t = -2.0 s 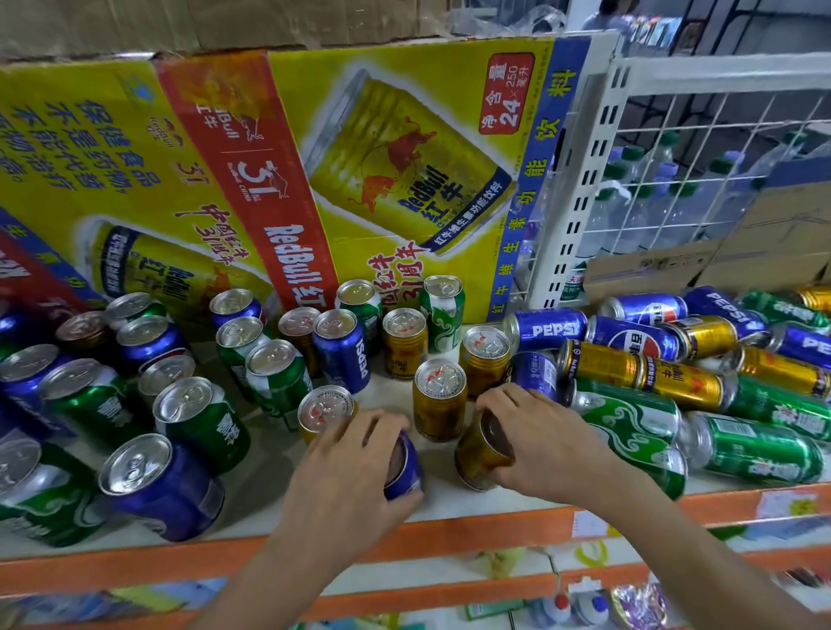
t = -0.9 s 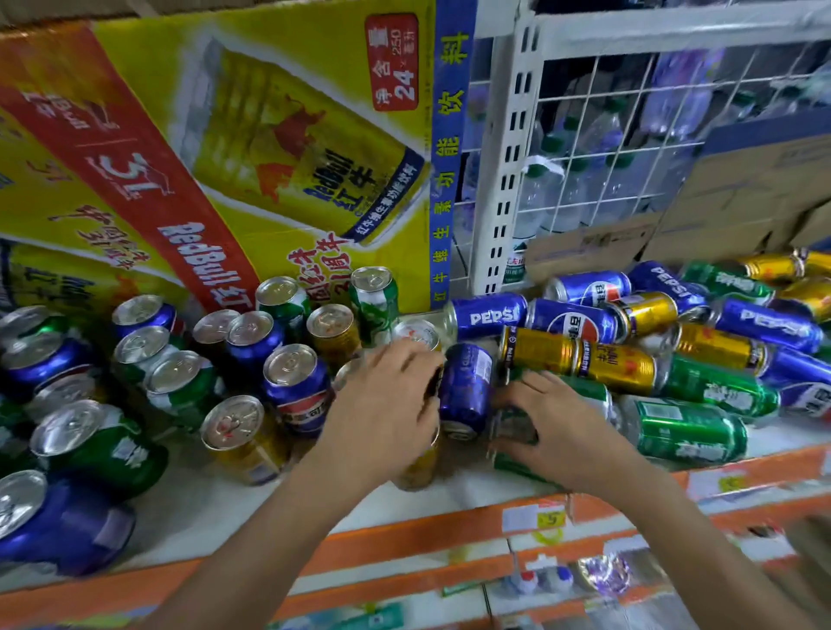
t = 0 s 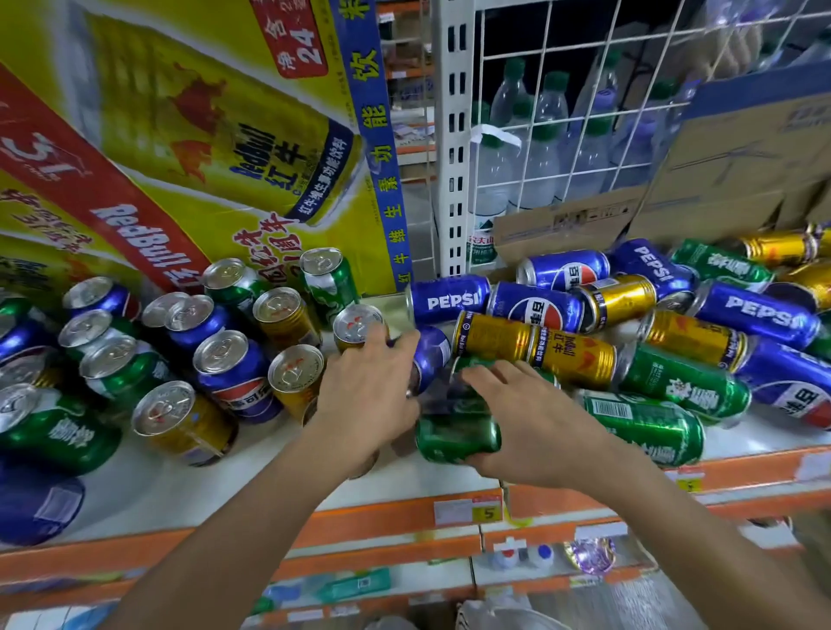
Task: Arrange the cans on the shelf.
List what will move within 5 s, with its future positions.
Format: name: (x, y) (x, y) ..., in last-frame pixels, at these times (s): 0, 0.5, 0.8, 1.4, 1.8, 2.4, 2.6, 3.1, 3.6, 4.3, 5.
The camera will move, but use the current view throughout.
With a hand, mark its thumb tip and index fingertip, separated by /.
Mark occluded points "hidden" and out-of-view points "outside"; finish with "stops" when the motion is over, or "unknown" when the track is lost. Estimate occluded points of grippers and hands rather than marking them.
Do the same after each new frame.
blue Pepsi can: (427, 359) (423, 324) (435, 328) (421, 319) stops
green Sprite can: (458, 434) (427, 424) (439, 419) stops
green Sprite can: (500, 381) (500, 381) (500, 381) (496, 390) (501, 391) (490, 372) (480, 371) (470, 361) stops
gold Red Bull can: (574, 357) (574, 357) (574, 357) (575, 354) (566, 353) (585, 337) (594, 348) stops
gold Red Bull can: (493, 338) (493, 338) (493, 338) (493, 338) (493, 338) (493, 338) (493, 338) (519, 343) (505, 337) (486, 329) (477, 318)
blue Pepsi can: (536, 309) (536, 309) (536, 309) (536, 309) (536, 309) (536, 309) (536, 309) (536, 309) (526, 301) (536, 294) (527, 284)
blue Pepsi can: (449, 300) (449, 300) (449, 300) (449, 300) (449, 300) (449, 300) (449, 300) (449, 300) (449, 300) (449, 300) (461, 285)
left hand: (420, 390)/(417, 319) (427, 326)/(421, 287) (458, 330)/(453, 289) (530, 422)/(556, 359) (531, 414)/(558, 356) (507, 377)/(499, 312) (490, 381)/(476, 321) (536, 347)/(523, 303) (518, 340)/(522, 306) (506, 310)/(472, 296) (447, 288)/(476, 259)
right hand: (459, 455)/(448, 363) (407, 437)/(403, 371) (441, 433)/(445, 344) (584, 375)/(587, 324) (582, 376)/(575, 336) (594, 345)/(570, 277) (597, 350)/(574, 290) (560, 304)/(564, 272) (548, 317)/(543, 292) (533, 287)/(533, 257) (561, 296)/(559, 248)

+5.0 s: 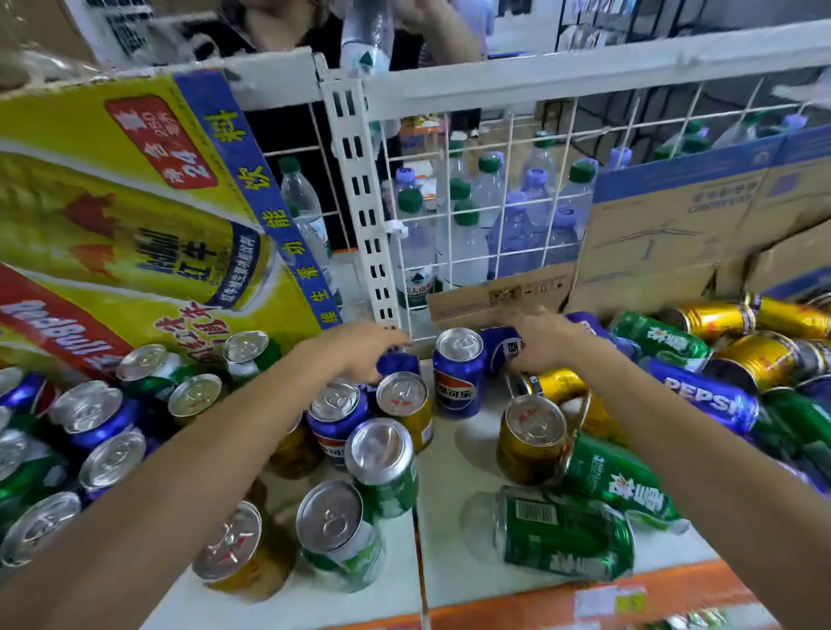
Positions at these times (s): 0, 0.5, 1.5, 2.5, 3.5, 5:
blue Pepsi can: (396, 364) (392, 368) (348, 362) stops
blue Pepsi can: (504, 347) (495, 344) (497, 342) (503, 325) stops
green Sprite can: (660, 342) (660, 342) (660, 342) (647, 335) (650, 336) (690, 311)
left hand: (377, 371)/(411, 337) (382, 385)/(421, 347) (368, 352)/(361, 329) (611, 364)/(579, 343) (626, 370)/(597, 314) (589, 337)/(554, 350)
right hand: (492, 378)/(498, 323) (506, 363)/(502, 319) (495, 348)/(483, 293) (650, 357)/(647, 317) (670, 351)/(678, 323) (676, 320)/(666, 278)

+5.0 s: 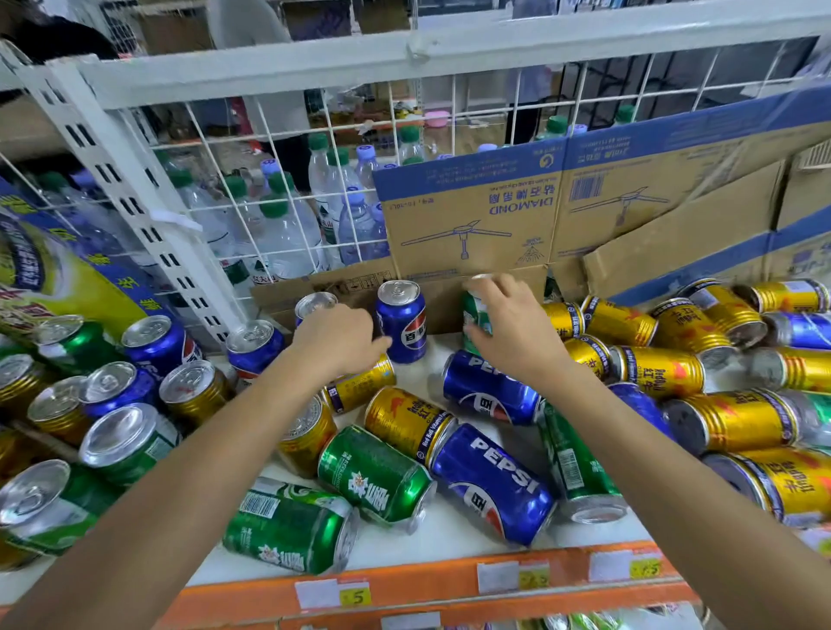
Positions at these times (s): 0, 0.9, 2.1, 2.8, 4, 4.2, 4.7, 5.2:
gold Red Bull can: (358, 383) (366, 358) (350, 357) stops
blue Pepsi can: (492, 388) (472, 373) (457, 357) (459, 342) stops
green Sprite can: (288, 526) (288, 526) (288, 526) (315, 523) (223, 449) (231, 450) (201, 471) (201, 471)
gold Red Bull can: (409, 423) (409, 423) (409, 423) (400, 417) (386, 394) stops
left hand: (391, 334)/(356, 346) (366, 390)/(361, 332) (408, 416)/(421, 372) (344, 533)/(342, 486) (243, 472)/(203, 421) (251, 469)/(190, 421) (237, 450)/(227, 428) (375, 517)/(422, 451)
right hand: (467, 321)/(465, 277) (453, 398)/(468, 336) (431, 362)/(449, 305) (375, 410)/(383, 368) (379, 409)/(403, 348) (410, 432)/(432, 387) (429, 464)/(460, 406) (437, 501)/(472, 439)

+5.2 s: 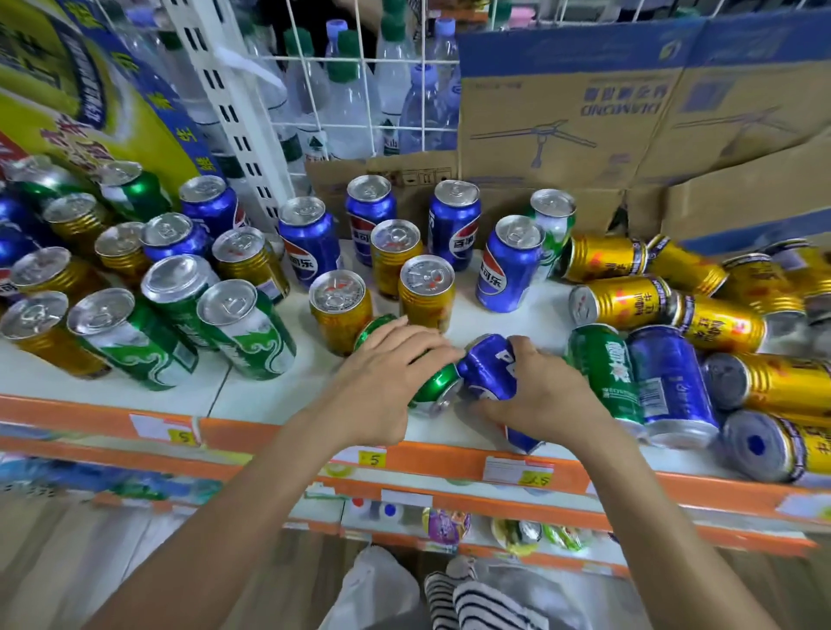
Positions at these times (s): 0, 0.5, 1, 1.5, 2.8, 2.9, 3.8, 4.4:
green Sprite can: (413, 366) (427, 358) (398, 327) (389, 321) stops
blue Pepsi can: (503, 387) (490, 373) (466, 364) (491, 302) (555, 307) stops
green Sprite can: (606, 377) (606, 377) (606, 377) (606, 377) (600, 377) (612, 370) (624, 324) (567, 326)
blue Pepsi can: (670, 386) (670, 386) (670, 386) (670, 386) (663, 381) (668, 373) (681, 363) (681, 363)
gold Red Bull can: (718, 322) (718, 322) (718, 322) (718, 322) (718, 322) (718, 322) (718, 322) (701, 319)
left hand: (401, 400)/(455, 351) (431, 386)/(422, 320) (420, 339)/(387, 287) (414, 320)/(389, 298) (626, 378)/(586, 303) (627, 373)/(594, 283) (646, 313)/(619, 242) (615, 319)/(592, 294)
right hand: (462, 397)/(504, 352) (470, 350)/(491, 307) (454, 415)/(470, 313) (470, 298)/(507, 235) (650, 355)/(684, 319) (653, 360)/(694, 308) (726, 306)/(710, 267) (705, 343)/(717, 307)

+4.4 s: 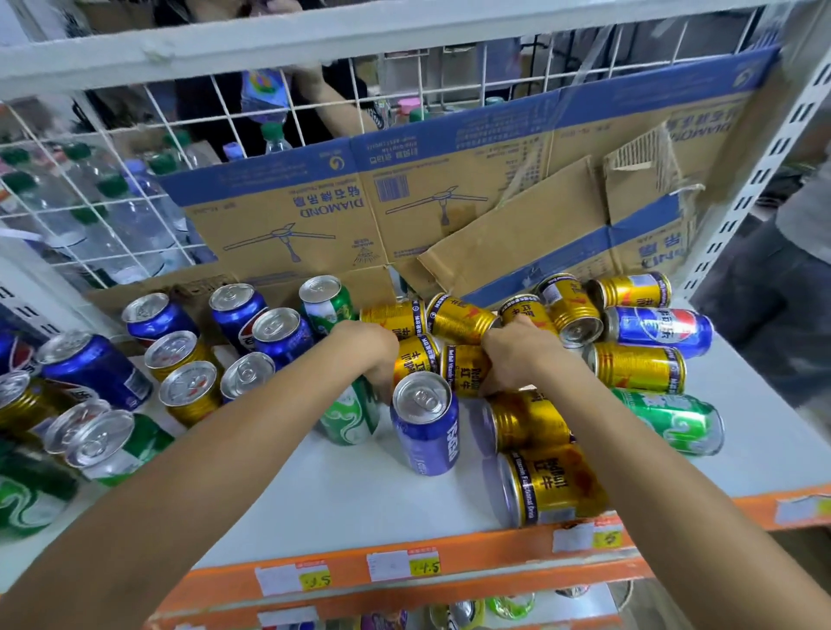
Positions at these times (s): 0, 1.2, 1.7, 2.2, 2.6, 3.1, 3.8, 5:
gold Red Bull can: (410, 360) (377, 357) stops
gold Red Bull can: (393, 320) (393, 320) (401, 322) (398, 316) (409, 319) (412, 324) (400, 329) (392, 318)
gold Red Bull can: (461, 318) (461, 318) (455, 316) (459, 313) (471, 303) (475, 303) stops
gold Red Bull can: (526, 314) (526, 314) (526, 314) (526, 314) (526, 314) (526, 314) (526, 314) (560, 341)
left hand: (387, 386)/(372, 364) (416, 302)/(376, 305) (383, 327)/(373, 302) (392, 328)/(377, 301) (410, 322)/(387, 297) (396, 335)/(392, 303) (421, 288)/(407, 270) (590, 341)/(534, 285)
right hand: (472, 390)/(488, 351) (448, 307)/(478, 299) (462, 312)/(481, 303) (473, 317)/(483, 297) (464, 304)/(470, 281) (473, 299)/(474, 275) (490, 288)/(498, 261) (672, 360)/(663, 300)

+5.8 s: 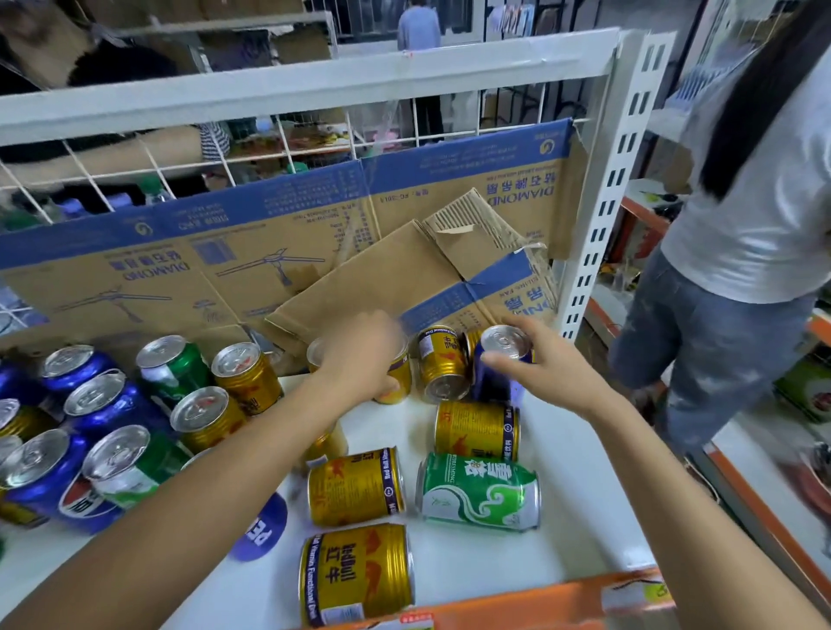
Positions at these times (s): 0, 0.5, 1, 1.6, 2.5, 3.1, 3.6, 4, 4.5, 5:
gold Red Bull can: (474, 340) (505, 329) (504, 330) (535, 335) (528, 342) stops
green Sprite can: (478, 491) (478, 491) (478, 491) (478, 491) (479, 511) (514, 485) (529, 491) stops
gold Red Bull can: (356, 487) (356, 487) (356, 487) (356, 487) (372, 476) (395, 457) (360, 395) (370, 404) stops
gold Red Bull can: (356, 573) (356, 573) (356, 573) (356, 573) (356, 573) (356, 573) (356, 573) (356, 573) (368, 493) (372, 477)
left hand: (404, 380)/(393, 330) (454, 389)/(443, 337) (458, 341)/(436, 337) (434, 325)/(434, 304) (416, 503)/(408, 429) (442, 480)/(423, 403) (415, 408)/(425, 391) (413, 419)/(419, 423) (373, 530)/(382, 448) (402, 507)/(389, 426)
right hand: (483, 356)/(489, 322) (511, 371)/(504, 317) (510, 370)/(518, 318) (514, 371)/(535, 355) (494, 563)/(490, 477) (524, 525)/(525, 434) (517, 530)/(506, 437) (524, 465)/(499, 419) (448, 426)/(435, 380) (458, 461)/(416, 399)

